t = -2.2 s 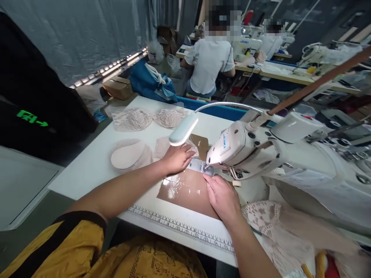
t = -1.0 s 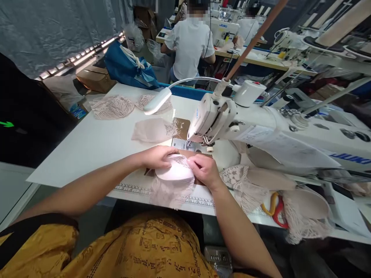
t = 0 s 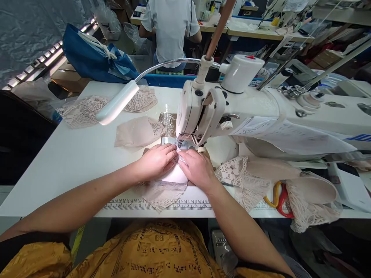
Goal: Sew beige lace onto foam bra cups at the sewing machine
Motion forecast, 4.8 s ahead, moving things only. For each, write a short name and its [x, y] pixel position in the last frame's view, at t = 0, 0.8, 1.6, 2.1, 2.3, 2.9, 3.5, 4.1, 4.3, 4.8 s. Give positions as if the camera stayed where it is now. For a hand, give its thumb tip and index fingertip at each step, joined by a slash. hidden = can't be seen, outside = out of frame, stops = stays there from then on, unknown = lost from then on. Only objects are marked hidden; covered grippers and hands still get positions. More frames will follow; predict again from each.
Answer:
foam bra cup with beige lace: [168, 178] [162, 171] [159, 164] [159, 161] [159, 161] [159, 157] [159, 151] [159, 145] stops
left hand: [175, 161]/[178, 153] [168, 158]/[178, 148] [171, 159]/[176, 154] [174, 161]/[181, 155] [174, 162]/[180, 157] [175, 157]/[180, 150] [174, 153]/[179, 147] [170, 165]/[174, 154] [168, 156]/[162, 159] [167, 151]/[160, 157]
right hand: [180, 160]/[178, 154] [183, 157]/[180, 154] [185, 157]/[177, 156] [188, 155]/[181, 151] [185, 158]/[177, 153] [184, 156]/[178, 149] [185, 156]/[177, 150] [187, 158]/[178, 153] [186, 159]/[177, 157] [183, 160]/[175, 158]

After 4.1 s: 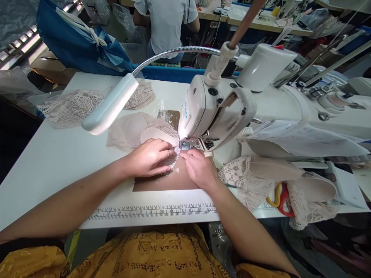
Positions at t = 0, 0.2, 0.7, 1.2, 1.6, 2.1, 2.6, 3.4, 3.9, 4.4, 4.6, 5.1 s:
foam bra cup with beige lace: [159, 147] [159, 146] [160, 147] [159, 145] [159, 145] [158, 143] [159, 143] [159, 142] [159, 144] [158, 141] [158, 140] [157, 135]
left hand: [171, 168]/[175, 156] [169, 158]/[162, 161] [168, 154]/[161, 160] [172, 165]/[179, 155] [176, 161]/[180, 151] [171, 167]/[177, 162] [170, 168]/[177, 165] [171, 167]/[178, 164] [173, 158]/[180, 152] [173, 159]/[180, 154] [172, 159]/[180, 155] [171, 151]/[179, 147]
right hand: [189, 160]/[179, 154] [188, 161]/[178, 158] [185, 162]/[176, 159] [184, 163]/[176, 161] [187, 162]/[178, 157] [178, 174]/[174, 170] [178, 176]/[173, 170] [185, 170]/[177, 168] [185, 170]/[176, 167] [186, 163]/[179, 160] [188, 162]/[180, 159] [188, 160]/[179, 151]

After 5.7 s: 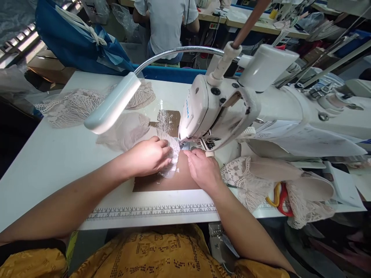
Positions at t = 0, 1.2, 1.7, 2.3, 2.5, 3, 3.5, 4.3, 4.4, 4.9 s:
foam bra cup with beige lace: [158, 151] [154, 150] [155, 148] [154, 147] [154, 146] [151, 143] [148, 138] [142, 137] stops
small black thread snips: [227, 185] [227, 185] [227, 185] [227, 185] [227, 185] [227, 185] [227, 185] [227, 185] [227, 185] [217, 180]
beige lace bra: [278, 179] [278, 179] [278, 179] [278, 179] [278, 179] [278, 179] [278, 179] [282, 186] [285, 182] [260, 183]
left hand: [171, 160]/[170, 153] [175, 165]/[180, 156] [177, 164]/[181, 156] [177, 162]/[181, 155] [176, 161]/[181, 154] [171, 155]/[178, 152] [169, 150]/[176, 143] [163, 146]/[166, 143] stops
right hand: [190, 158]/[183, 151] [190, 160]/[182, 155] [183, 169]/[181, 170] [183, 168]/[179, 165] [183, 168]/[179, 163] [182, 166]/[178, 158] [180, 164]/[176, 154] [236, 164]/[234, 164] [236, 151]/[233, 151] [221, 176]/[202, 169]

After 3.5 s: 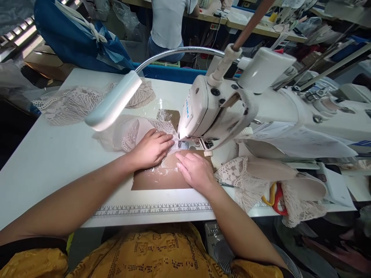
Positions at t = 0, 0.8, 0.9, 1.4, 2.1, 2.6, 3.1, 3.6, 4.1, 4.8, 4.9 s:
foam bra cup with beige lace: [148, 137] [142, 136] [142, 135] [140, 137] [156, 183] [154, 182] [156, 188] [154, 187] [154, 191] [156, 194] [167, 187]
small black thread snips: [226, 185] [226, 185] [226, 185] [216, 180] [211, 179] [197, 177] [176, 164] [180, 161] [167, 166] [174, 168] [184, 164]
beige lace bra: [272, 179] [277, 186] [280, 181] [257, 182] stops
left hand: [169, 149]/[175, 142] [163, 145]/[165, 143] [162, 145]/[164, 143] [162, 145]/[164, 143] [154, 182]/[164, 163] [159, 162]/[162, 158] [163, 167]/[168, 156] [166, 166]/[167, 167] [168, 170]/[170, 168] [169, 170]/[171, 170] [162, 167]/[164, 165]
right hand: [179, 163]/[175, 153] [234, 164]/[232, 164] [234, 151]/[231, 151] [219, 176]/[201, 169] [210, 171]/[206, 173] [193, 169]/[189, 171] [168, 164]/[169, 165] [181, 158]/[174, 150] [171, 169]/[169, 163] [168, 168]/[176, 166] [178, 163]/[181, 162]

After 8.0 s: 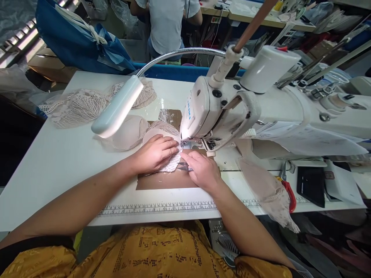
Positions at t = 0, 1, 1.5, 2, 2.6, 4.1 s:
foam bra cup with beige lace: [161, 147] [161, 140] [166, 175] [159, 186] [180, 201] [179, 203]
foam bra cup with beige lace: [123, 134] [123, 134] [123, 134] [125, 134] [140, 168] [135, 187]
small black thread snips: [184, 167] [184, 164] [195, 161] [171, 180] [177, 160] [165, 164]
left hand: [173, 156]/[180, 150] [174, 159]/[179, 149] [165, 188]/[168, 191] [134, 132]/[131, 126] [150, 159]/[155, 149] [158, 169]/[160, 173]
right hand: [190, 165]/[180, 153] [190, 162]/[181, 150] [188, 159]/[182, 151] [177, 182]/[161, 175] [165, 168]/[166, 154] [163, 169]/[159, 160]

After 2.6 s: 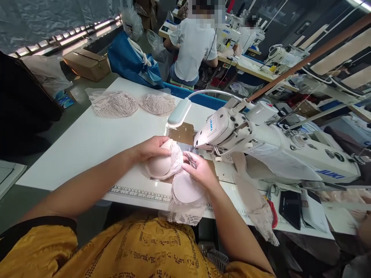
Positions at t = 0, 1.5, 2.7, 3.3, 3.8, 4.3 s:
foam bra cup with beige lace: [162, 160] [158, 172] [159, 172] [162, 171] [163, 174] [152, 184]
small black thread snips: [191, 161] [182, 161] [182, 157] [185, 156] [180, 160] [210, 195]
left hand: [173, 154]/[175, 149] [178, 163]/[176, 167] [169, 160]/[169, 158] [177, 161]/[176, 164] [178, 161]/[176, 164] [165, 165]/[160, 167]
right hand: [182, 164]/[182, 154] [181, 164]/[176, 158] [177, 160]/[176, 165] [185, 157]/[179, 152] [179, 160]/[177, 159] [203, 191]/[205, 198]

